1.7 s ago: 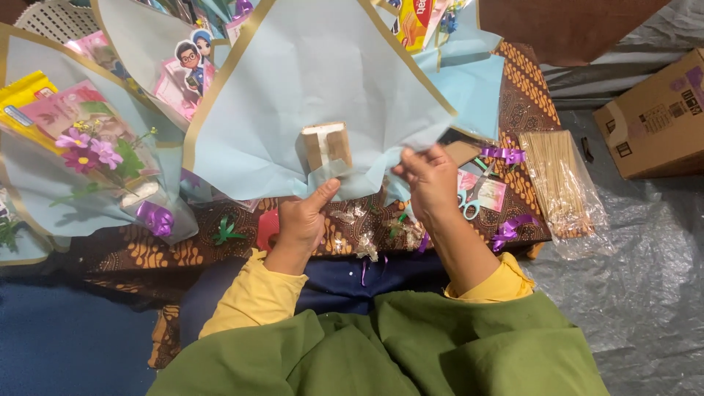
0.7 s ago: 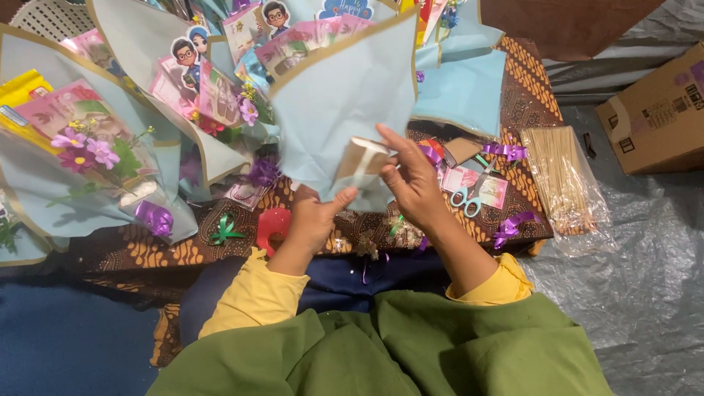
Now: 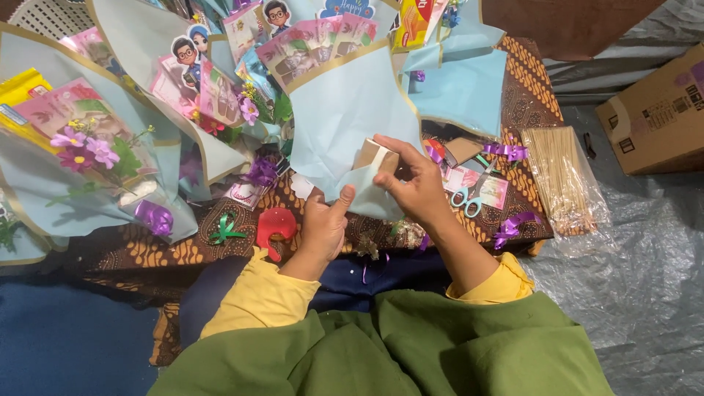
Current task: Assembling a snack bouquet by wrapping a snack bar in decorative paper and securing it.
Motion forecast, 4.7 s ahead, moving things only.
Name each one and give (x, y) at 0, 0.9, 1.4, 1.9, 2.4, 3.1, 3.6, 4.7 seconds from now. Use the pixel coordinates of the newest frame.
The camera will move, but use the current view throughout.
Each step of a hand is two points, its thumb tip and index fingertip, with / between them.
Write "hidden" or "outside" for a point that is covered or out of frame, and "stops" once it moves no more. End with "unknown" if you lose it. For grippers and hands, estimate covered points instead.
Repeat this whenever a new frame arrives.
light blue gold-edged wrapping paper: (352, 121) (354, 115) (360, 118) (377, 128) (349, 117) (347, 126) (358, 120) (373, 123)
cardboard-wrapped white foam block: (374, 163) (377, 165) (369, 171) (375, 176) (361, 161) (369, 164) (379, 164) (381, 177)
left hand: (356, 184)/(345, 180) (331, 184)/(357, 168) (359, 199)/(342, 169) (368, 204)/(346, 174) (358, 192)/(331, 168) (356, 191)/(338, 174) (321, 176)/(346, 189) (368, 210)/(343, 178)
right hand: (369, 178)/(378, 133) (368, 179)/(380, 136) (362, 187)/(375, 142) (431, 133)/(439, 127) (380, 183)/(389, 123) (362, 188)/(378, 140) (370, 180)/(382, 145) (437, 133)/(444, 132)

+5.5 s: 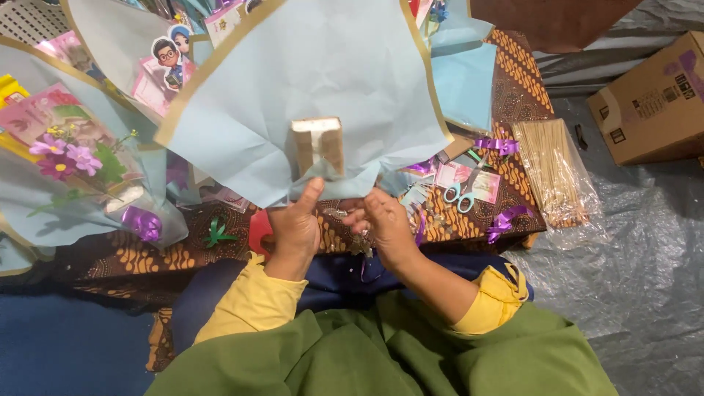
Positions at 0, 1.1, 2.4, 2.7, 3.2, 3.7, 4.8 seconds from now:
light blue gold-edged wrapping paper: (313, 88) (315, 94) (361, 100) (341, 106) (335, 113) (375, 88) (348, 99)
cardboard-wrapped white foam block: (318, 146) (309, 149) (360, 153) (350, 169) (347, 170) (381, 138) (356, 154)
left hand: (323, 182)/(296, 158) (319, 186)/(281, 157) (315, 189)/(301, 158) (366, 197)/(333, 146) (356, 181)/(335, 154) (377, 223)/(354, 238) (353, 196)/(337, 178)
right hand: (369, 193)/(352, 188) (374, 178)/(379, 174) (377, 181)/(388, 160) (357, 196)/(372, 172) (357, 201)/(371, 178) (388, 170)/(401, 155) (367, 191)/(382, 170)

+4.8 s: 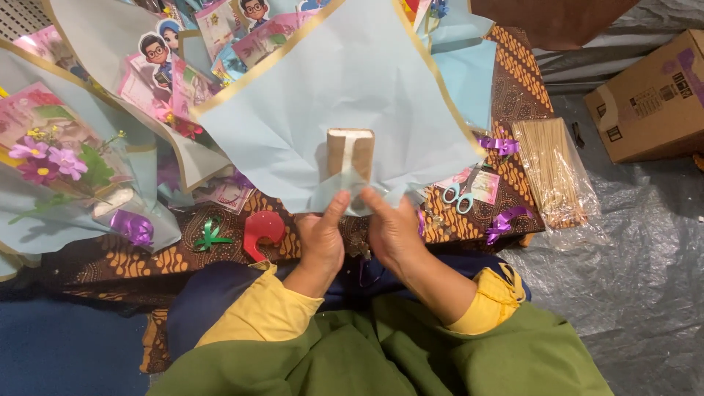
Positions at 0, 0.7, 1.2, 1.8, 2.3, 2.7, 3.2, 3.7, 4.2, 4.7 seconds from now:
light blue gold-edged wrapping paper: (341, 99) (361, 133) (350, 128) (347, 130) (345, 127) (333, 124) (354, 136) (235, 119) (166, 110) (164, 104)
cardboard-wrapped white foam block: (350, 156) (375, 179) (369, 176) (363, 178) (360, 176) (354, 179) (356, 189) (258, 154) (204, 152) (206, 144)
thin purple ribbon strand: (367, 271) (367, 271) (367, 271) (367, 271) (367, 271) (367, 271) (367, 271) (377, 260) (414, 231) (423, 228)
left hand: (347, 199)/(331, 180) (370, 216)/(351, 196) (351, 219)/(329, 199) (358, 212)/(328, 189) (357, 214)/(330, 189) (353, 221)/(329, 197) (349, 226)/(324, 200) (266, 199)/(242, 184) (220, 189)/(195, 174) (223, 186)/(201, 169)
right hand: (361, 194)/(376, 171) (376, 200)/(379, 155) (367, 192)/(371, 162) (356, 199)/(367, 163) (351, 192)/(360, 159) (360, 175)/(369, 142) (425, 139)/(439, 141) (405, 187)/(405, 186) (400, 209)/(402, 208) (377, 171)/(382, 155)

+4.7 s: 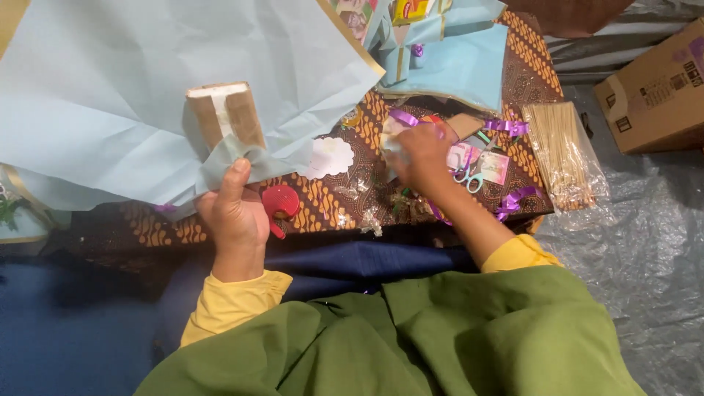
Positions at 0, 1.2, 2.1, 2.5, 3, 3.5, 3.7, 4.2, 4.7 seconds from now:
light blue gold-edged wrapping paper: (187, 77) (165, 85) (156, 90) (186, 82) (209, 71) (183, 78) (157, 98) (132, 135) (158, 77)
cardboard-wrapped white foam block: (225, 119) (210, 114) (204, 108) (236, 113) (243, 116) (223, 112) (202, 120) (181, 124) (199, 131)
red tape dispenser: (279, 205) (279, 205) (279, 205) (271, 196) hidden hidden hidden (302, 268) hidden
thin purple ribbon strand: (437, 211) (415, 190) stops
left hand: (242, 161)/(220, 144) (231, 159)/(208, 144) (228, 158)/(209, 144) (258, 163)/(229, 148) (265, 159)/(242, 146) (245, 151)/(220, 139) (228, 160)/(209, 149) (209, 165)/(202, 156) (225, 165)/(198, 149)
right hand: (390, 156)/(396, 140) (360, 183)/(360, 177) (341, 177)/(329, 170) (274, 229)/(292, 183) (274, 205)/(275, 189) (269, 236)/(267, 230) (292, 310)/(287, 290) (306, 278)/(308, 277) (301, 285)/(301, 278)

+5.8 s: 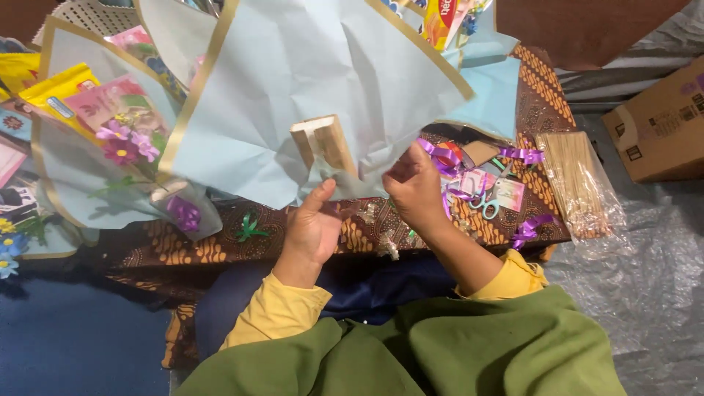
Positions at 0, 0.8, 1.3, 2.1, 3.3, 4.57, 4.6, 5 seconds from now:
light blue gold-edged wrapping paper: (313, 93) (331, 99) (351, 109) (361, 111) (346, 105) (333, 97) (333, 97) (354, 99)
cardboard-wrapped white foam block: (324, 146) (341, 151) (360, 165) (371, 164) (357, 165) (330, 156) (331, 157) (349, 162)
left hand: (331, 183)/(332, 167) (343, 184)/(329, 170) (366, 200)/(339, 173) (375, 203)/(349, 176) (357, 200)/(329, 171) (339, 190)/(327, 166) (340, 190)/(328, 166) (351, 198)/(346, 182)
right hand: (373, 179)/(383, 142) (457, 132)/(459, 114) (356, 176)/(368, 142) (385, 146)/(383, 139) (358, 176)/(367, 139) (373, 179)/(396, 147) (375, 176)/(397, 147) (359, 200)/(374, 161)

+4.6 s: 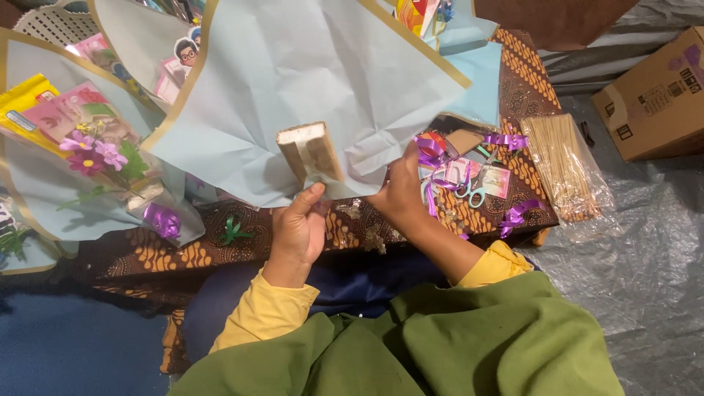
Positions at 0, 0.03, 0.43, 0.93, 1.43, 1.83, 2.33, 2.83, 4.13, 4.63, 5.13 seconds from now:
light blue gold-edged wrapping paper: (308, 93) (309, 93) (331, 94) (354, 117) (394, 160) (412, 214) (345, 163) (280, 106) (327, 125) (329, 130) (332, 122)
cardboard-wrapped white foam block: (310, 154) (311, 155) (332, 159) (319, 176) (360, 216) (366, 219) (315, 191) (292, 158) (345, 169) (347, 174) (352, 177)
left hand: (321, 188)/(308, 165) (322, 188)/(309, 165) (335, 196)/(330, 179) (310, 207)/(316, 177) (338, 246)/(330, 199) (350, 246)/(339, 203) (315, 215)/(306, 175) (300, 186)/(290, 156) (351, 194)/(322, 186) (356, 202)/(328, 189) (360, 208)/(330, 188)
right hand: (355, 174)/(377, 140) (357, 172)/(378, 141) (342, 197)/(355, 157) (384, 198)/(378, 165) (394, 196)/(391, 168) (411, 224)/(409, 202) (423, 219)/(422, 198) (411, 167)/(411, 143) (375, 180)/(371, 128) (353, 184)/(352, 133) (356, 184)/(367, 127)

